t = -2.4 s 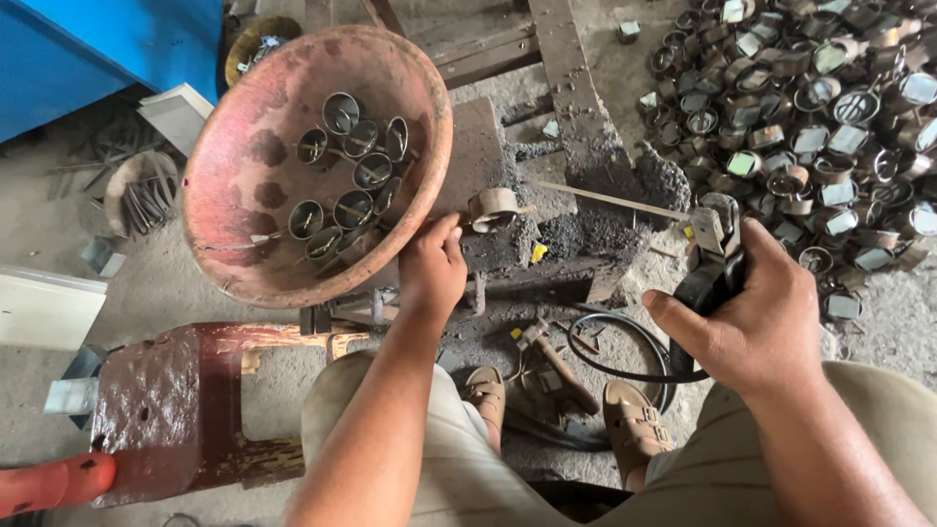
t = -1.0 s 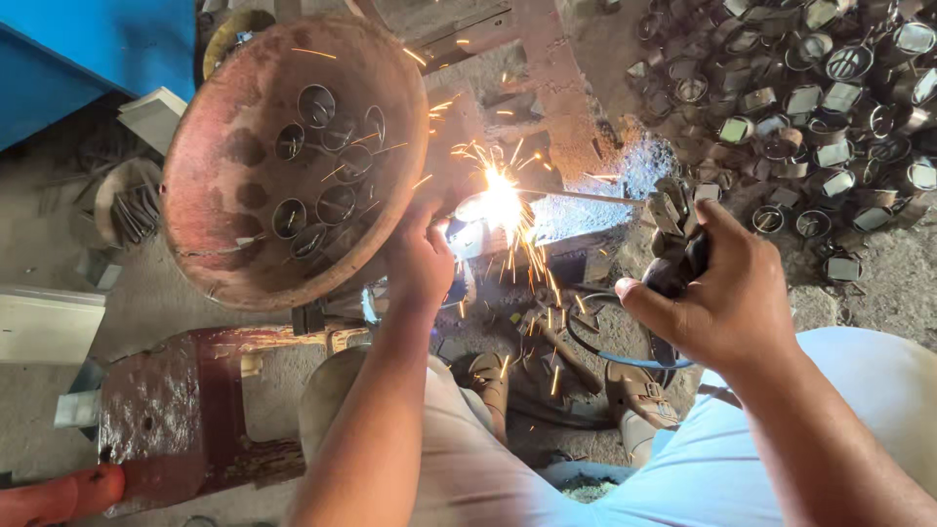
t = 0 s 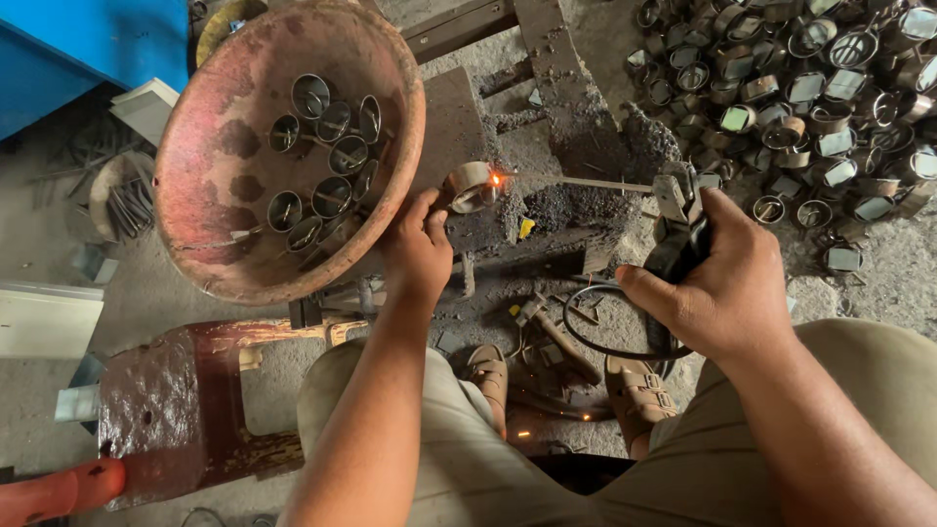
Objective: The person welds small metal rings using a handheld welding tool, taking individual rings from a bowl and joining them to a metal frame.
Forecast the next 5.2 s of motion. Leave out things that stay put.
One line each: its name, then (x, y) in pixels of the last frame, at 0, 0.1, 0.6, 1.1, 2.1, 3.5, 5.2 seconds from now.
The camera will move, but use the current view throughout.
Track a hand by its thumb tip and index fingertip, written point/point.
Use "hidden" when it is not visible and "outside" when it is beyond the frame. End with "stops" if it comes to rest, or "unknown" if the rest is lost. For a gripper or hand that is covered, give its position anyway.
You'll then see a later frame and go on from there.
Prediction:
welding electrode holder with rod: (678, 244) (678, 245) (677, 242) (690, 233) (702, 227) (698, 220) (778, 246)
left hand: (440, 213)/(434, 193) (441, 215)/(434, 194) (439, 216)/(430, 195) (440, 218)/(433, 207) (443, 216)/(440, 213) (434, 221)/(435, 201) (307, 219)/(307, 211)
right hand: (631, 272)/(671, 229) (629, 274)/(671, 230) (629, 272)/(670, 238) (637, 255)/(680, 223) (641, 253)/(685, 217) (643, 251)/(687, 211) (804, 203)/(797, 210)

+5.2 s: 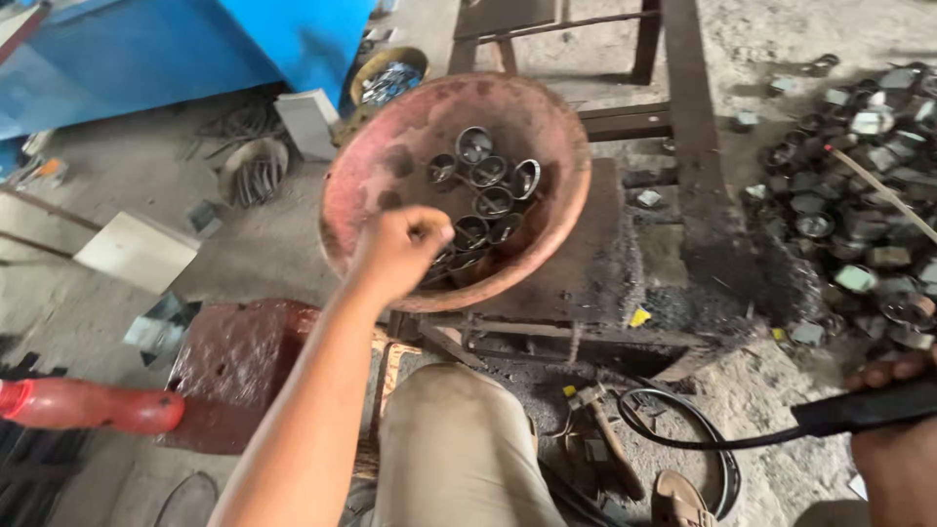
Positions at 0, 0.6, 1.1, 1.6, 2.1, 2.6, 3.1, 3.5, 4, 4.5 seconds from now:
welding electrode holder with rod: (876, 407) (833, 426) (836, 416) (884, 384) (830, 378) (789, 372) (781, 372) (790, 371) stops
small metal ring with pin: (442, 171) (438, 179) (431, 187) (583, 290) (578, 256) stops
left hand: (445, 233)/(444, 226) (427, 179)/(424, 170) (427, 184)/(416, 183) (553, 301)/(542, 286) (544, 273)/(542, 261) (539, 268)/(542, 252) (538, 267)/(543, 253) (537, 274)/(544, 257) (534, 268)/(533, 247) (545, 266)/(545, 248)
right hand: (915, 374)/(906, 379) (889, 373)/(865, 381) (878, 380)/(875, 391) (850, 370)/(887, 353) (768, 386)/(819, 340) (741, 382)/(784, 344) (729, 384)/(776, 366) (739, 386)/(786, 360) (746, 387)/(788, 367) (739, 380)/(788, 356)

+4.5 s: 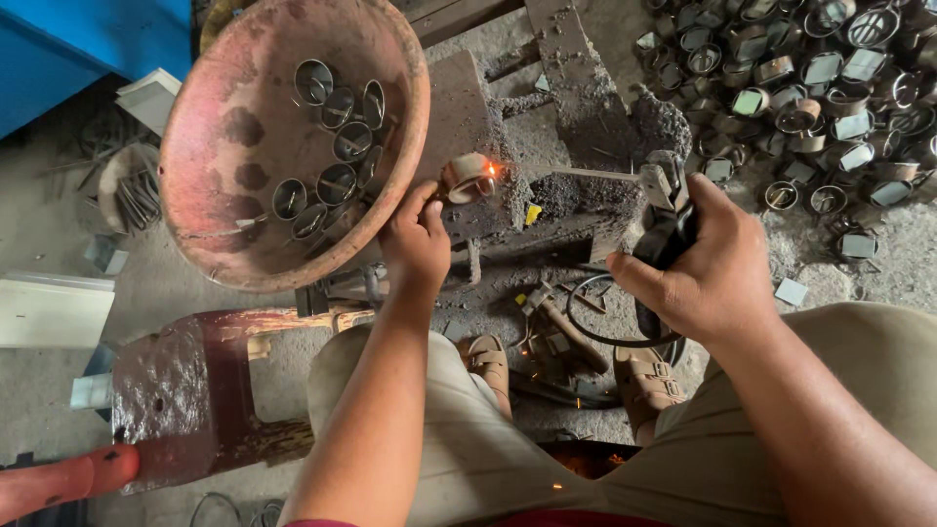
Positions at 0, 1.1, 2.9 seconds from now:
left hand: (439, 203)/(432, 185) (438, 204)/(432, 183) (524, 123)/(500, 67)

